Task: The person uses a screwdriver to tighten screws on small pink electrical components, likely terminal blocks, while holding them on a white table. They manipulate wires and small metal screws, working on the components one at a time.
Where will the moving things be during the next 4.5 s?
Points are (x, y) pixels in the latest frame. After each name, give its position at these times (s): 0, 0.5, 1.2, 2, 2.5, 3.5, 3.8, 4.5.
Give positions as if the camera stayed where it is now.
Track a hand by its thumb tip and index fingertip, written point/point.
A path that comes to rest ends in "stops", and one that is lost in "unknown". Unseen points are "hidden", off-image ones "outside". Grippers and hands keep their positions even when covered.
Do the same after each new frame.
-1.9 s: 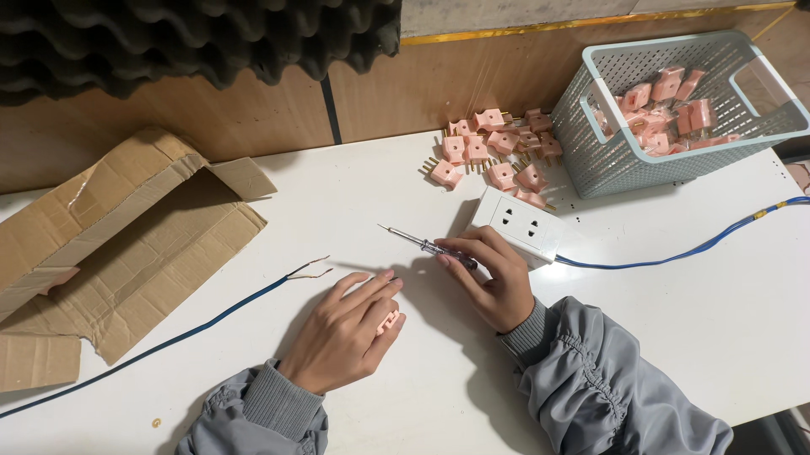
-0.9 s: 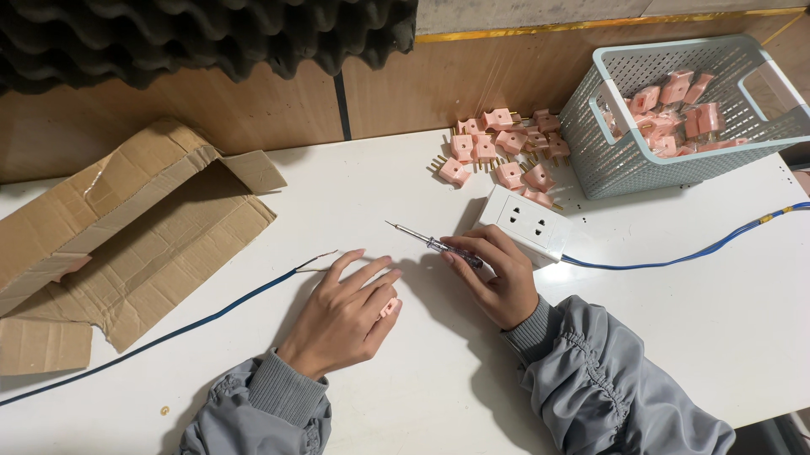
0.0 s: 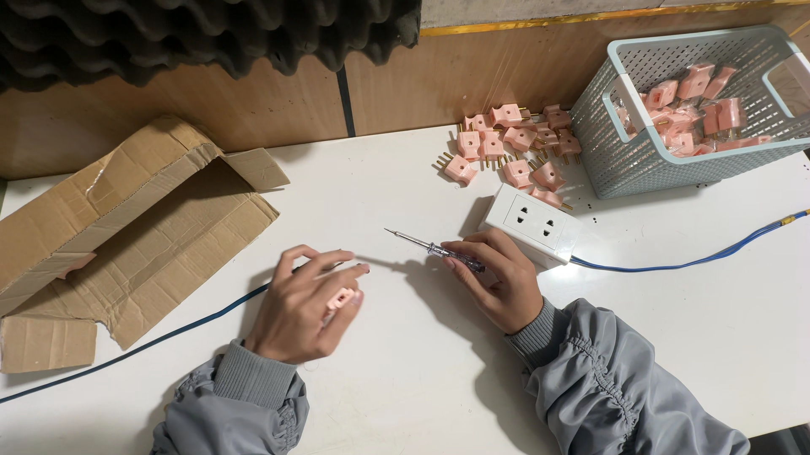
clear-handled tester screwdriver: (434, 249) (433, 250) (434, 249) (448, 239) (460, 231) (473, 233) (475, 233) (470, 250)
pink plug base with brass prongs: (339, 300) (341, 291) (385, 314) (379, 310) (381, 312) (384, 314) (382, 303) (388, 305)
pink plug cover: (342, 297) (342, 289) (416, 311) (428, 278) (435, 257) stops
left hand: (358, 293)/(365, 275) (362, 286)/(357, 285) (395, 320)/(402, 296) (458, 317)/(455, 311) (417, 277)/(418, 264) (372, 303)/(369, 278) (373, 312)/(361, 267) (404, 321)/(400, 278)
right hand: (449, 258)/(446, 242) (448, 258)/(445, 243) (451, 261)/(445, 247) (464, 252)/(463, 239) (475, 246)/(471, 234) (482, 243)/(486, 230) (485, 246)/(491, 233) (478, 265)/(496, 245)

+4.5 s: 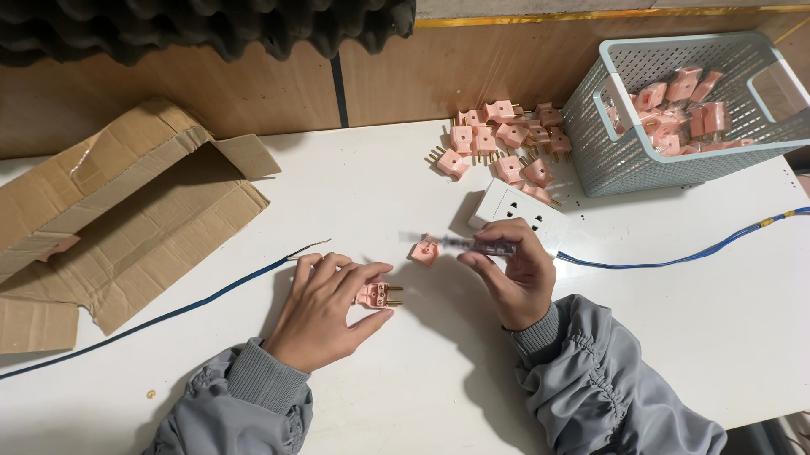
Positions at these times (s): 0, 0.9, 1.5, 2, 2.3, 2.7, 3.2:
clear-handled tester screwdriver: (458, 243) (442, 289) (439, 295) (431, 305) (428, 308) (424, 307) (425, 299)
pink plug base with brass prongs: (376, 296) (405, 314) stops
left hand: (391, 312)/(388, 270) (413, 323)/(400, 300) (415, 320)/(398, 304) (415, 319)/(397, 304) (414, 321)/(399, 303) (415, 317)/(395, 308) (413, 316)/(404, 307)
right hand: (465, 258)/(484, 238) (449, 292)/(449, 252) (439, 304)/(443, 267) (438, 315)/(438, 286) (440, 320)/(435, 290) (436, 309)/(428, 296) (444, 308)/(430, 287)

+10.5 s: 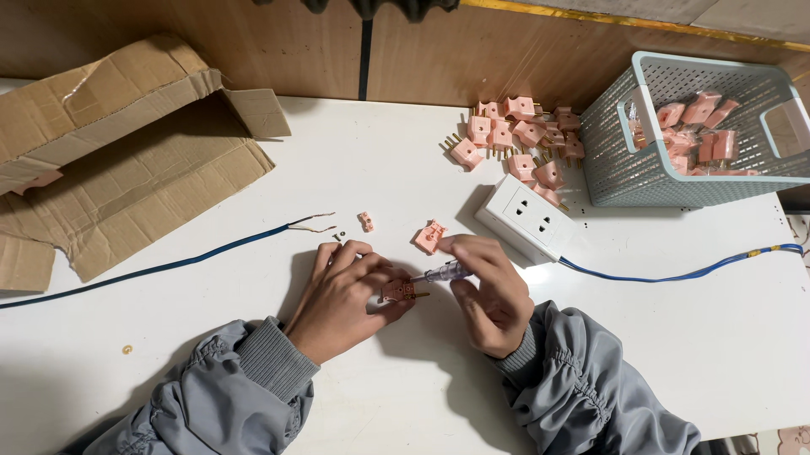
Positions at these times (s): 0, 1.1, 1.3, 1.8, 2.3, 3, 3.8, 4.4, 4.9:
clear-handled tester screwdriver: (437, 274) (442, 272) (445, 271) (454, 282) (444, 284) (433, 281) (442, 280) (441, 278) (442, 294)
right hand: (455, 280)/(457, 250) (461, 285)/(469, 255) (457, 281)/(470, 246) (456, 280)/(471, 249) (448, 286)/(463, 257) (442, 295)/(440, 260) (456, 289)/(452, 257) (453, 294)/(447, 259) (449, 301)/(442, 267)

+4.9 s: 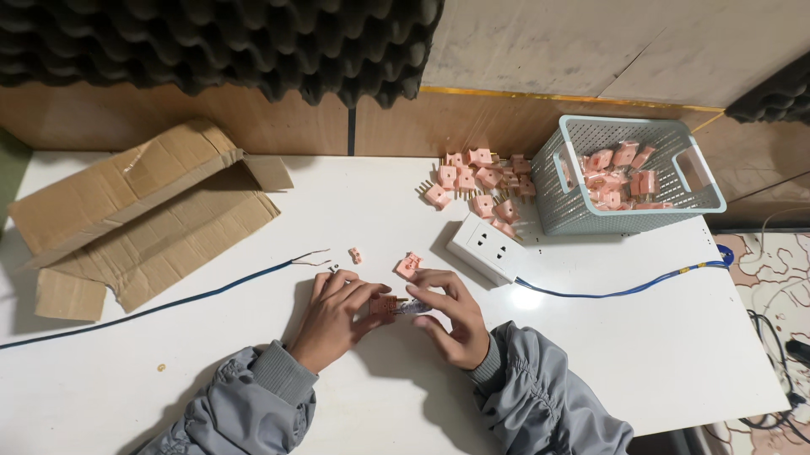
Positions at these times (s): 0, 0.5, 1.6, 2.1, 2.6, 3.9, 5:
clear-handled tester screwdriver: (410, 306) (445, 271) (426, 247) stops
right hand: (418, 313)/(411, 287) (446, 276)/(453, 262) (394, 301)/(397, 290) (399, 297)/(390, 293) (394, 300)/(393, 292) (396, 296)/(395, 286) (400, 303)/(402, 293)

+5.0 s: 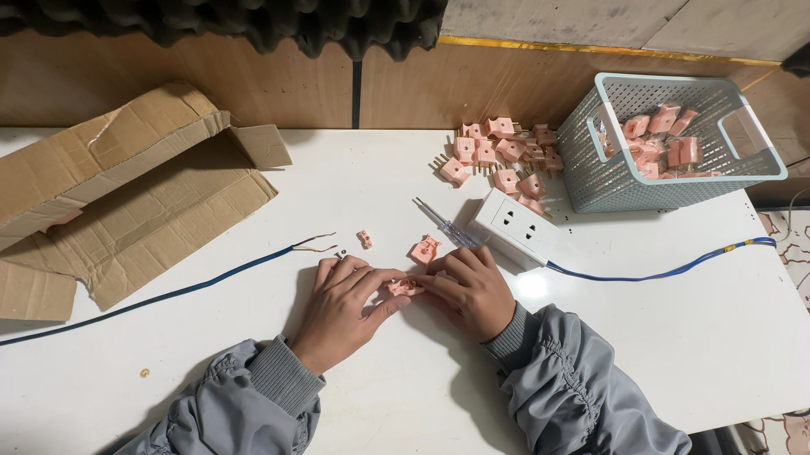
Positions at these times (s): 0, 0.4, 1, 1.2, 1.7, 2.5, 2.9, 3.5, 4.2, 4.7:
pink plug base with brass prongs: (402, 287) (404, 297) (402, 298) (403, 296) (405, 296) (406, 295) (402, 298) (407, 310) stops
left hand: (406, 299)/(404, 275) (403, 310)/(406, 277) (404, 309)/(408, 280) (404, 309)/(408, 280) (402, 309)/(406, 280) (410, 303)/(408, 288) (407, 304)/(405, 295) (406, 310)/(402, 317) (414, 325)/(412, 302) (298, 232)/(292, 223)
right hand: (418, 293)/(420, 281) (412, 312)/(415, 292) (417, 304)/(419, 295) (417, 305)/(418, 297) (424, 294)/(425, 288) (419, 299)/(424, 289) (412, 309)/(418, 299) (418, 305)/(415, 301) (423, 309)/(417, 297) (430, 288)/(425, 282)

